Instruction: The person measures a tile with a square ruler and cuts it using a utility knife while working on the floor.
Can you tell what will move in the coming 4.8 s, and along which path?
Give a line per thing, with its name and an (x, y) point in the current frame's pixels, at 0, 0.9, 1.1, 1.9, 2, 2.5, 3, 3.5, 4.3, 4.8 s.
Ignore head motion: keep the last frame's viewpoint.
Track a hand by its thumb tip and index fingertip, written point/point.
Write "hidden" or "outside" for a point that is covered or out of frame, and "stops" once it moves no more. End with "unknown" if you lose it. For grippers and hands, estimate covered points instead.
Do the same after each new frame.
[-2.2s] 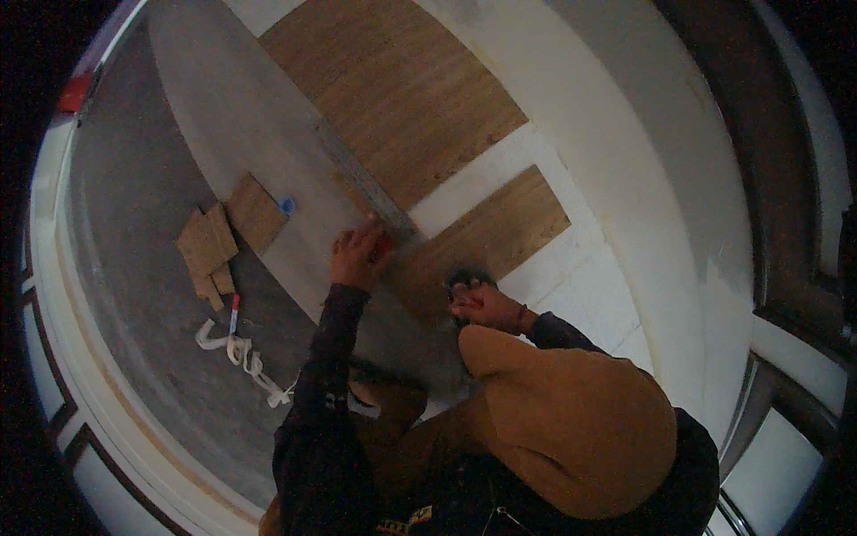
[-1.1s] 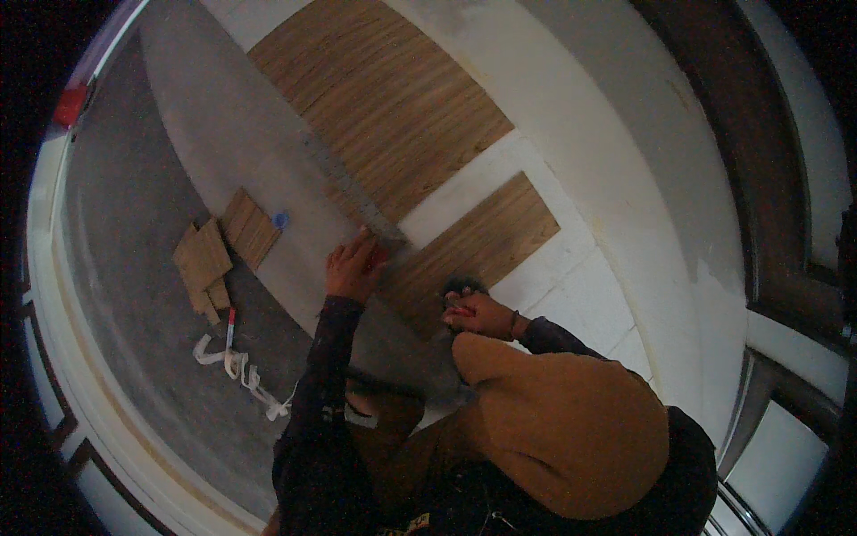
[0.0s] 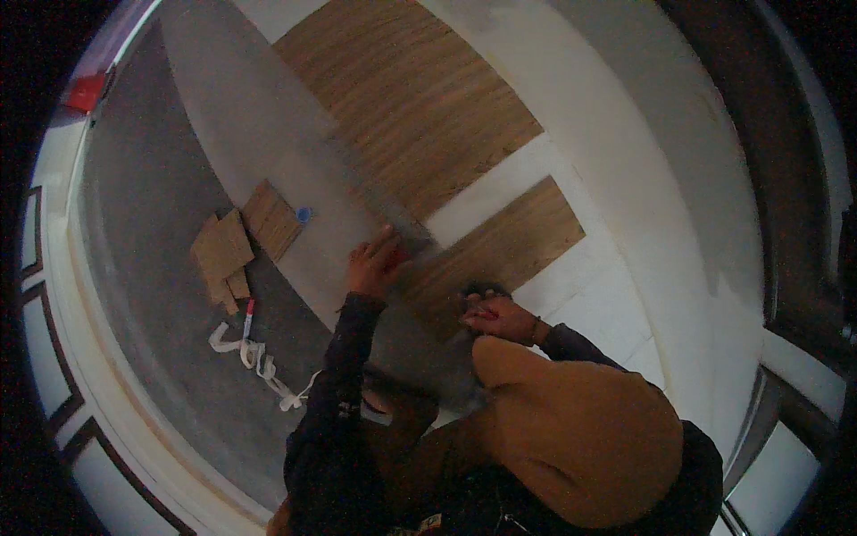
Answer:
metal square ruler with red handle: (382, 201) (386, 199) (392, 198) stops
red utility knife: (482, 314) (522, 140) (527, 141) stops
left hand: (401, 264)/(395, 240) (406, 270)/(397, 244) (411, 269)/(406, 244) (415, 270)/(409, 246) (412, 272)/(406, 247) (410, 261)/(417, 211) (415, 264)/(428, 217) (412, 269)/(423, 223) stops
right hand: (470, 325)/(469, 319) (513, 146)/(523, 122) (516, 149)/(527, 125) (518, 151)/(530, 129) stops

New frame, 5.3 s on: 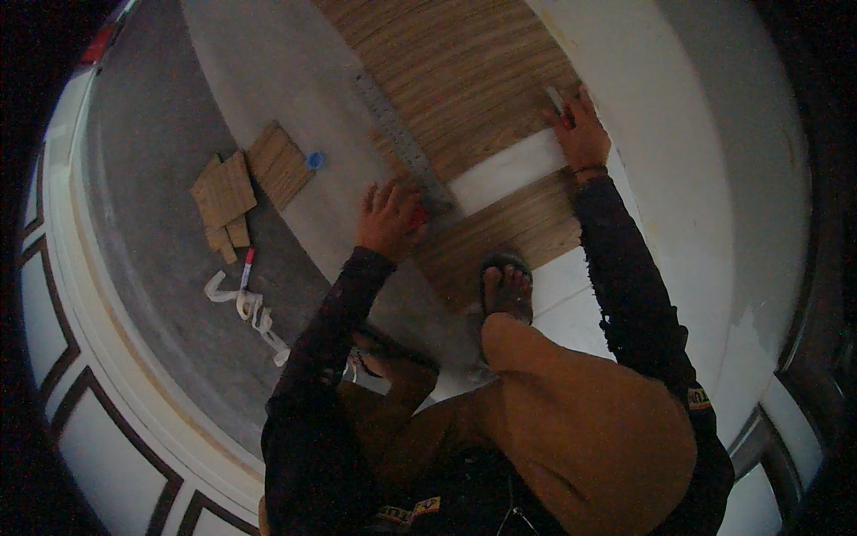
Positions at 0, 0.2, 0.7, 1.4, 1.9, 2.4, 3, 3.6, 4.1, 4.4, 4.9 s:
left hand: (419, 227)/(417, 196) (424, 224)/(419, 192) (426, 224)/(414, 189) (426, 223)/(420, 182) (422, 225)/(420, 184) (423, 223)/(422, 177) (423, 223)/(418, 172) (422, 223)/(424, 176) (425, 222)/(432, 170) (429, 222)/(434, 169) (428, 220)/(421, 166)

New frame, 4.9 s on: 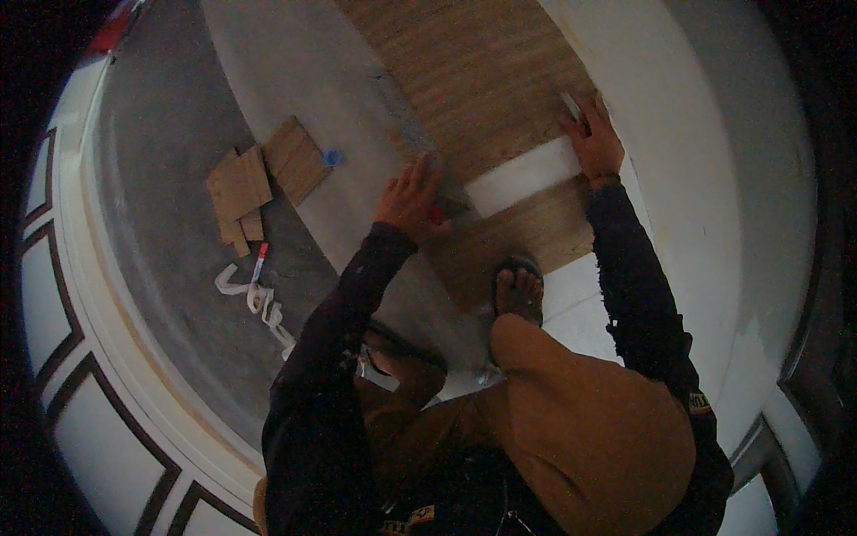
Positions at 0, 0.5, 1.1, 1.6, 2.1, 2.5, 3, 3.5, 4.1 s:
red utility knife: (576, 113) (570, 124) (435, 132) (435, 128) (424, 129) (451, 129) (435, 127) (425, 131) (434, 128)
left hand: (442, 222)/(437, 169) (447, 218)/(445, 172) (437, 220)/(436, 175) (440, 215)/(435, 165) (439, 214)/(433, 165) (456, 214)/(456, 165) (444, 212)/(432, 152) (439, 221)/(428, 163) (447, 218)/(434, 155)
right hand: (566, 120)/(578, 101) (557, 120)/(564, 117) (432, 141)/(443, 130) (433, 130)/(438, 116) (423, 142)/(422, 122) (451, 141)/(454, 129) (435, 139)/(441, 132) (425, 142)/(434, 135) (430, 138)/(438, 126)

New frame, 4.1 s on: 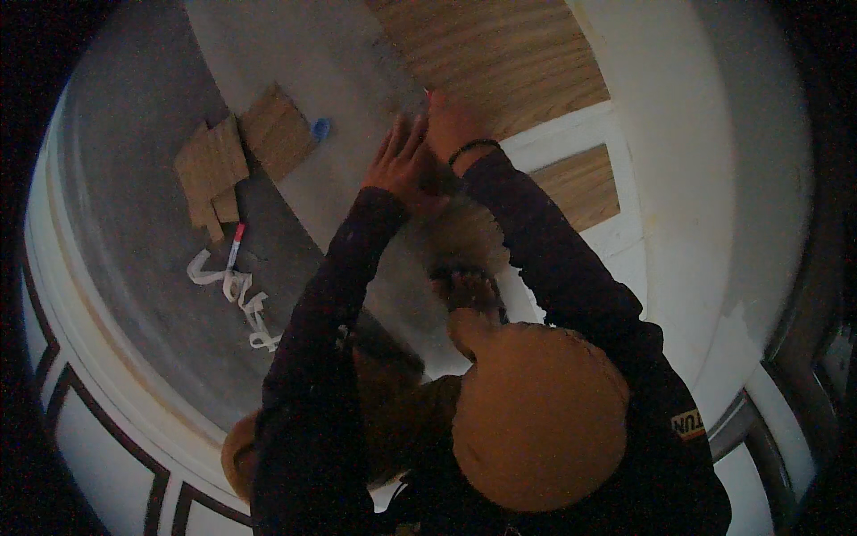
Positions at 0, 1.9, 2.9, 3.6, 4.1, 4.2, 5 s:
red utility knife: (430, 98) (428, 98) (433, 100) (442, 113) (439, 114) (436, 117) (432, 106)
right hand: (425, 109)/(434, 96) (423, 109)/(436, 101) (433, 119)/(437, 106) (442, 128)/(445, 117) (440, 128)/(445, 121) (435, 132)/(441, 124) (426, 125)/(435, 92)

